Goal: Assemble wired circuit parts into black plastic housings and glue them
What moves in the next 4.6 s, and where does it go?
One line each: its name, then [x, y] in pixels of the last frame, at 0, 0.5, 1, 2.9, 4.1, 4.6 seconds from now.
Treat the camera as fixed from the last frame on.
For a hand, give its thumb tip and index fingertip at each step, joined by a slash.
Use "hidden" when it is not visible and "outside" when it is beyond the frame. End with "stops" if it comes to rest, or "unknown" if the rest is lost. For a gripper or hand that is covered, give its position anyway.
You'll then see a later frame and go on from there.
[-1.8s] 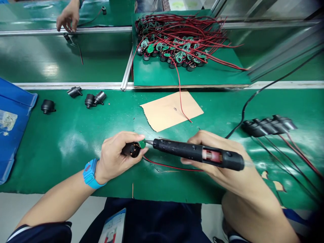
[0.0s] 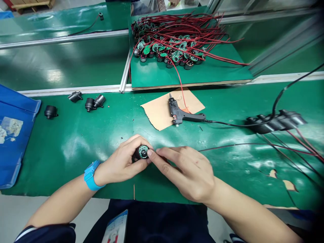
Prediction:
black plastic housing: [141, 153] [139, 151] [139, 155] [323, 102] stops
black plastic housing: [100, 101] [100, 101] [100, 101] [138, 141] [134, 148] [138, 152]
green circuit part with red wire: hidden hidden hidden hidden [264, 71] [162, 154]
left hand: [150, 157]/[153, 153] [144, 148]/[148, 154] [141, 154]/[149, 157] [148, 139]/[142, 140] [153, 153]/[152, 140] [159, 162]/[153, 149]
right hand: [162, 163]/[149, 156] [158, 155]/[149, 150] [153, 161]/[151, 156] [199, 71]/[201, 72] [234, 81]/[215, 68] [165, 164]/[160, 146]

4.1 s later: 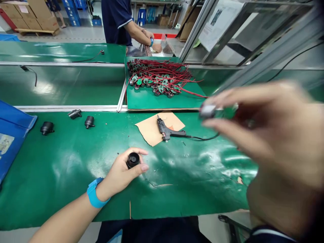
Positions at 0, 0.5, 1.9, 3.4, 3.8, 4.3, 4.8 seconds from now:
black plastic housing: [133, 161] [137, 164] [142, 166] [146, 165] [145, 163] [154, 165] [139, 166]
green circuit part with red wire: [209, 111] [156, 165] [158, 164] [153, 157] [155, 158] [156, 163] [146, 159]
left hand: [149, 164]/[147, 154] [154, 172]/[148, 161] [146, 169]/[145, 162] [148, 169]/[151, 159] [146, 166]/[149, 159] [145, 168]/[154, 162] [146, 165]/[146, 154]
right hand: [195, 114]/[185, 105] [159, 174]/[154, 158] [160, 165]/[159, 162] [160, 164]/[154, 155] [152, 166]/[148, 153] [149, 171]/[148, 156] [154, 160]/[152, 149]

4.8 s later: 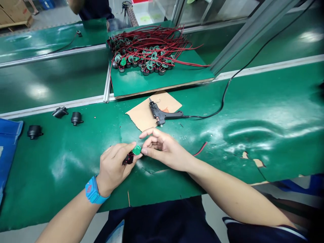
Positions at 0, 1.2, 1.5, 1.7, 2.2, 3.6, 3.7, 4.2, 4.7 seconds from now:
black hot glue gun: [161, 115] [163, 141] [162, 146] [157, 149] [166, 115] stops
black plastic housing: [128, 158] [115, 153] [116, 153] [115, 155] [115, 157] [133, 150] [132, 150] [128, 150] [166, 139]
green circuit part with red wire: [136, 150] [124, 143] [125, 144] [124, 145] [126, 148] [133, 148] [132, 148] [129, 153] [170, 141]
left hand: [138, 155]/[136, 145] [126, 148]/[123, 139] [127, 149]/[124, 140] [128, 149]/[123, 140] [130, 152]/[125, 142] [135, 153]/[141, 141] [135, 151]/[141, 143] [133, 153]/[128, 139] [122, 144]/[116, 122]
right hand: [143, 150]/[141, 138] [155, 151]/[163, 150] [152, 156]/[163, 152] [157, 146]/[165, 146] [157, 132]/[152, 120] [146, 156]/[133, 151] [145, 154]/[132, 151] [142, 164]/[130, 159] [178, 144]/[174, 139]

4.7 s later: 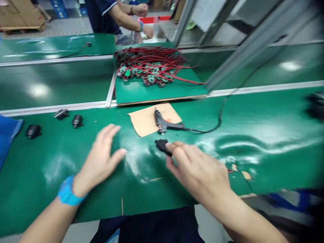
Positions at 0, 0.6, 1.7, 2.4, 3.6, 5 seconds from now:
black plastic housing: [163, 146] [243, 119] stops
black plastic housing: [77, 122] [91, 124] [123, 152] [133, 161] [135, 157] [133, 161]
green circuit part with red wire: [167, 148] [246, 122] stops
green circuit part with red wire: hidden hidden [178, 153] [144, 159] [146, 155] [142, 152]
left hand: [121, 148]/[117, 127] [98, 128]/[94, 119] [128, 157]/[130, 143] [137, 166]/[138, 155] [137, 163]/[140, 152] [142, 164]/[138, 150]
right hand: [173, 153]/[170, 147] [196, 107]/[196, 105] [181, 171]/[169, 162] [151, 158]/[143, 156] [148, 156]/[150, 157] [142, 162]/[138, 149]

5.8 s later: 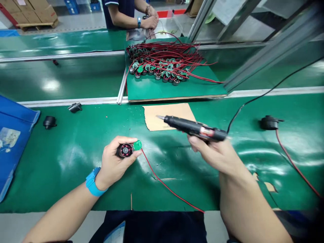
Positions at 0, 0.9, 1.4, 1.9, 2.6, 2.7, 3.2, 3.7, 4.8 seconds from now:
black hot glue gun: [193, 128] [180, 152] [174, 125] stops
black plastic housing: [125, 151] [126, 151] [128, 155] [141, 152] [142, 153] [141, 152] [140, 154] [167, 149] [265, 124]
black plastic housing: [75, 107] [75, 107] [75, 107] [75, 107] [75, 107] [75, 107] [75, 107] [75, 107] [111, 131]
green circuit part with red wire: [137, 145] [138, 145] [141, 149] [151, 145] [143, 152] [142, 150] [141, 154] [171, 152] [264, 127]
left hand: [141, 150]/[135, 142] [141, 149]/[136, 142] [145, 154]/[139, 147] [149, 159]/[149, 147] [148, 158]/[151, 150] [143, 152]/[148, 152] [141, 154]/[146, 152] [142, 148]/[137, 126] [108, 123]/[110, 126]
right hand: [186, 137]/[188, 139] [172, 163]/[183, 164] [178, 131]/[177, 119] [156, 149]/[155, 147] [156, 161]/[149, 154] [155, 161]/[147, 154] [153, 161]/[148, 153] [174, 155]/[169, 148] [143, 76]/[140, 76]

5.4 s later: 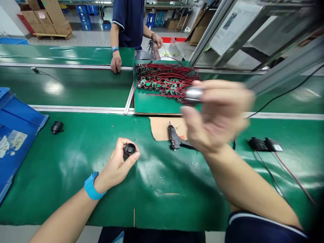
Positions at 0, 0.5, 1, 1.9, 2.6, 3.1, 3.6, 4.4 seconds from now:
black hot glue gun: [176, 139] [176, 139] [176, 139] [176, 139] [178, 139] [194, 163] [185, 166] [184, 142]
black plastic housing: [130, 151] [152, 174] [156, 178] [159, 178] [138, 166] [135, 164] [136, 165] [140, 171]
green circuit part with red wire: [159, 118] [176, 178] [161, 178] [168, 178] [148, 160] [146, 157] [146, 158] [152, 164]
left hand: [137, 153]/[134, 148] [157, 180]/[158, 168] [160, 188]/[159, 178] [158, 183]/[166, 173] [148, 165]/[146, 157] [148, 162]/[143, 155] [148, 164]/[144, 156] [151, 170]/[149, 162]

